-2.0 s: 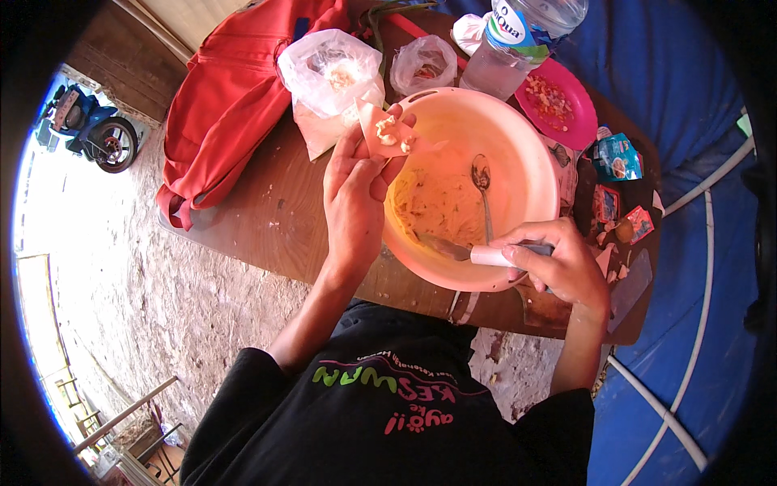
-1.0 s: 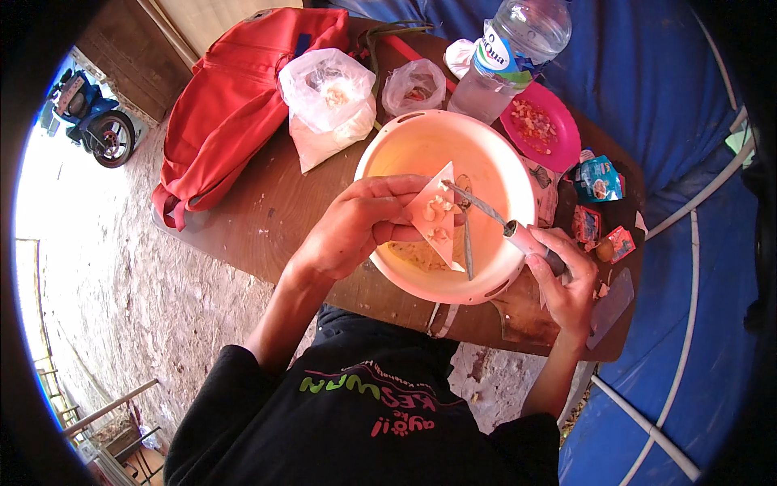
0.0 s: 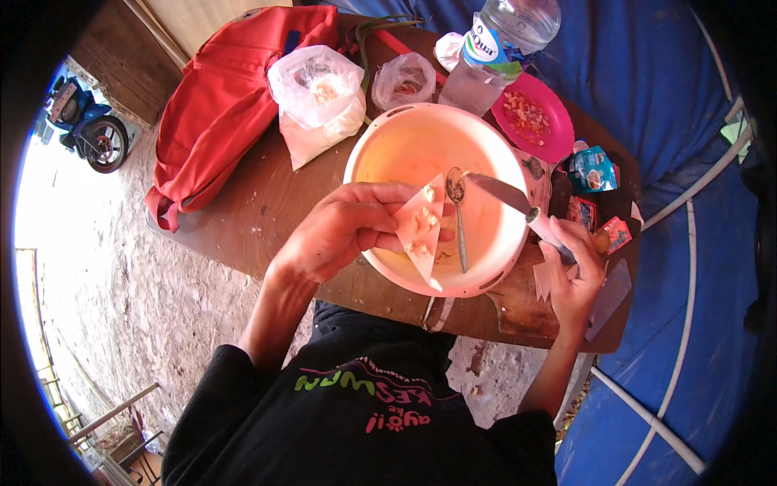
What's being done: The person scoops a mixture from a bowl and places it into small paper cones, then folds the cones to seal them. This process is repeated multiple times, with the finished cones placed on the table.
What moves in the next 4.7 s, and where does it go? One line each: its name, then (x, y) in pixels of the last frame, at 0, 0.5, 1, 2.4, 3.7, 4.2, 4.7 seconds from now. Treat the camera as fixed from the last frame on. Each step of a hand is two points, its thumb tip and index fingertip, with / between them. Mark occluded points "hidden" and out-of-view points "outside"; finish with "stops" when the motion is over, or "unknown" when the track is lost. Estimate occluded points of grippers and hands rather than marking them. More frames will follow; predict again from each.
knife with a white and grey handle: (534, 216) (495, 250) (495, 251) (525, 271) (531, 263) stops
pale triangular wrapper: (421, 226) (412, 175) (409, 175) (456, 210) (502, 263) (498, 258) (491, 259)
left hand: (396, 229)/(438, 195) (392, 186)/(405, 142) (390, 190)/(402, 139) (441, 213)/(454, 176) (473, 253)/(478, 202) (482, 272)/(484, 205) (480, 268)/(478, 201)
right hand: (544, 244)/(553, 220) (504, 282)/(514, 257) (504, 280)/(512, 257) (506, 293)/(536, 281) (484, 274)/(496, 256) (494, 266)/(493, 254) (485, 267)/(496, 255)

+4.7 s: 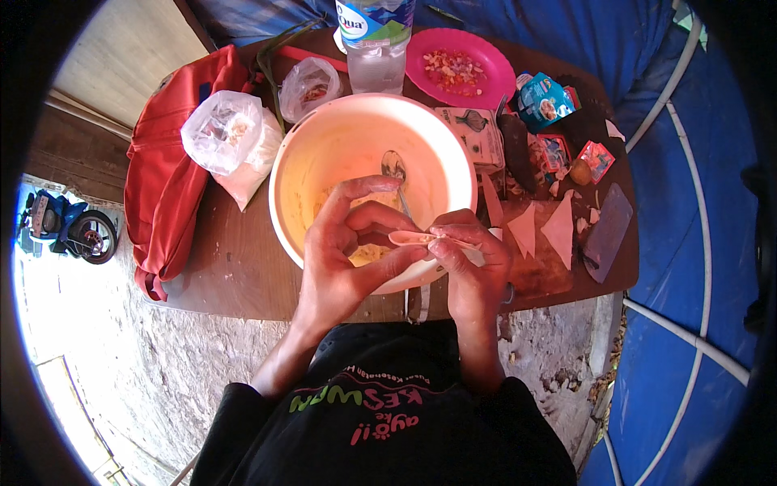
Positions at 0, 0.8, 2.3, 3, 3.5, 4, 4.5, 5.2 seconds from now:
pale triangular wrapper: (430, 239) (425, 227) (419, 228) (643, 156) (606, 145) (616, 148) stops
left hand: (417, 253)/(393, 184) (418, 240)/(385, 169) (415, 246)/(419, 222) (304, 182)/(311, 216) (294, 186)/(302, 228) (314, 187)/(318, 216) (309, 190)/(316, 183) (292, 191)/(314, 218)
right hand: (427, 250)/(436, 232) (440, 240)/(447, 216) (433, 250)/(435, 235) (648, 166)/(643, 164) (609, 146)/(611, 152) (635, 155)/(640, 162) (514, 223)/(518, 215) (525, 239)/(538, 239)

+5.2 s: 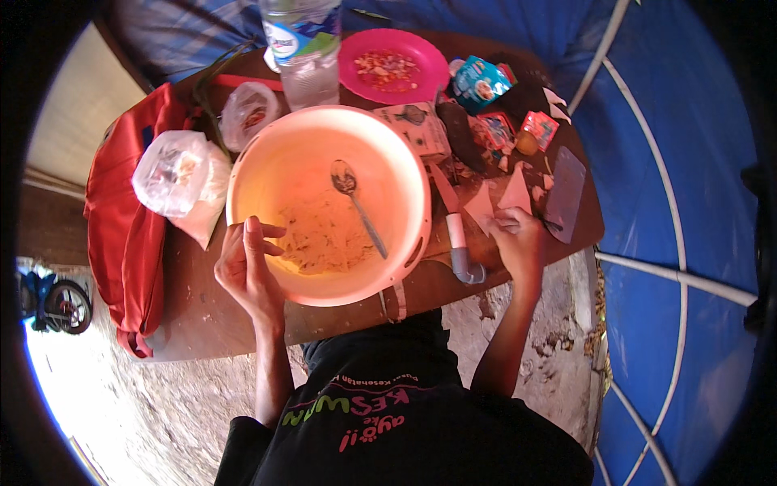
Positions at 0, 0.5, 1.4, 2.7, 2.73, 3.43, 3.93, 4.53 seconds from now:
knife with a white and grey handle: (454, 220) (454, 220) (454, 220) (320, 254) (320, 256) (344, 253) (395, 225) (390, 226)
pale triangular wrapper: (481, 205) (479, 205) (242, 191) (269, 190) (270, 189) (217, 183) (312, 202) (328, 212)
left hand: (249, 219)/(276, 242) (259, 217)/(273, 224) (220, 206)/(228, 199) (260, 191)/(268, 190) (259, 191)/(267, 189) (213, 194)/(222, 190) (295, 195)/(314, 190) (301, 201)/(328, 191)
right hand: (484, 218)/(497, 216) (484, 216)/(493, 216) (453, 220)/(472, 224) (340, 256)/(336, 244) (339, 260)/(336, 246) (362, 250)/(353, 244) (421, 250)/(410, 215) (420, 244)/(407, 213)

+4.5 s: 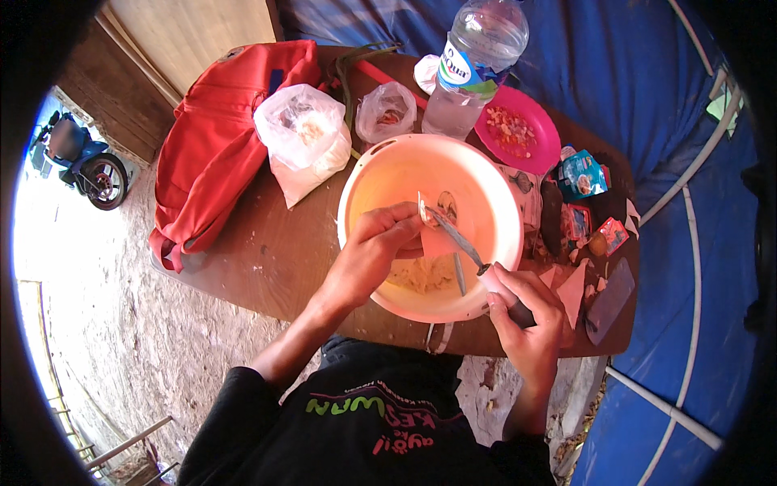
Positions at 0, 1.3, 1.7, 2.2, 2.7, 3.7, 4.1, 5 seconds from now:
knife with a white and grey handle: (484, 270) (507, 277) (521, 287) (488, 276) (485, 291) (502, 274) (513, 283) (506, 276)
right hand: (497, 295)/(500, 265) (513, 301)/(518, 279) (527, 310)/(533, 287) (493, 304)/(498, 274) (491, 314)/(494, 289) (504, 299)/(512, 275) (512, 305)/(521, 284) (512, 299)/(515, 277)

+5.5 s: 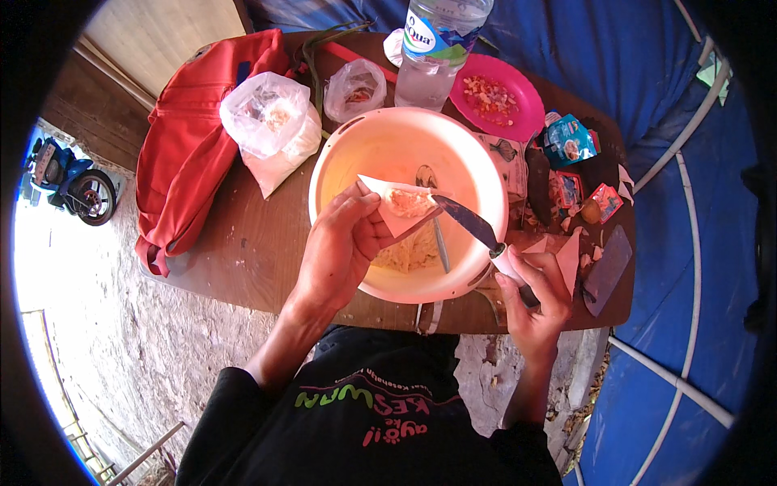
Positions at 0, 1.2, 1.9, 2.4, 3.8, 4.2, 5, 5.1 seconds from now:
knife with a white and grey handle: (498, 250) (495, 257) (492, 254) (492, 250) (468, 272) (452, 255) (467, 272) (472, 274)
pale triangular wrapper: (402, 204) (422, 243) (430, 241) (432, 263) (415, 198) (418, 197) (435, 205) (437, 205)
left hand: (369, 195)/(394, 176) (413, 213)/(423, 219) (414, 241)/(433, 221) (411, 257)/(438, 232) (408, 216)/(418, 179) (419, 218)/(421, 179) (409, 200)/(436, 199) (412, 202)/(437, 199)
right hand: (502, 275)/(509, 248) (496, 271)/(497, 239) (492, 268)/(495, 242) (493, 263)/(497, 237) (474, 287)/(466, 251) (455, 295)/(454, 245) (466, 310)/(459, 268) (470, 312)/(462, 271)

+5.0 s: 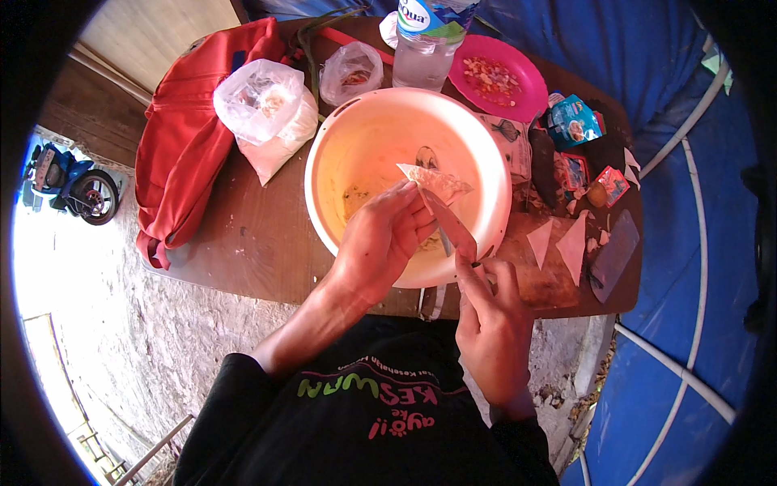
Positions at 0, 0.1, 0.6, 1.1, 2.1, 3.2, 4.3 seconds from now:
knife with a white and grey handle: (470, 255) (474, 258) (491, 275) (478, 234) (494, 215) (561, 242) (566, 248)
pale triangular wrapper: (435, 186) (436, 186) (421, 178) (425, 186) (427, 231) (431, 202) (474, 259)
left hand: (408, 182)/(436, 180) (411, 184)/(437, 181) (398, 178)/(417, 176) (401, 187)/(427, 175) (398, 216)/(410, 200) (413, 205)/(429, 181) (447, 244)/(466, 223)
right hand: (469, 295)/(461, 251) (473, 297)/(464, 254) (495, 292)/(489, 257) (472, 268)/(467, 229) (505, 233)/(505, 200) (544, 250)/(560, 233) (442, 291)/(471, 254)

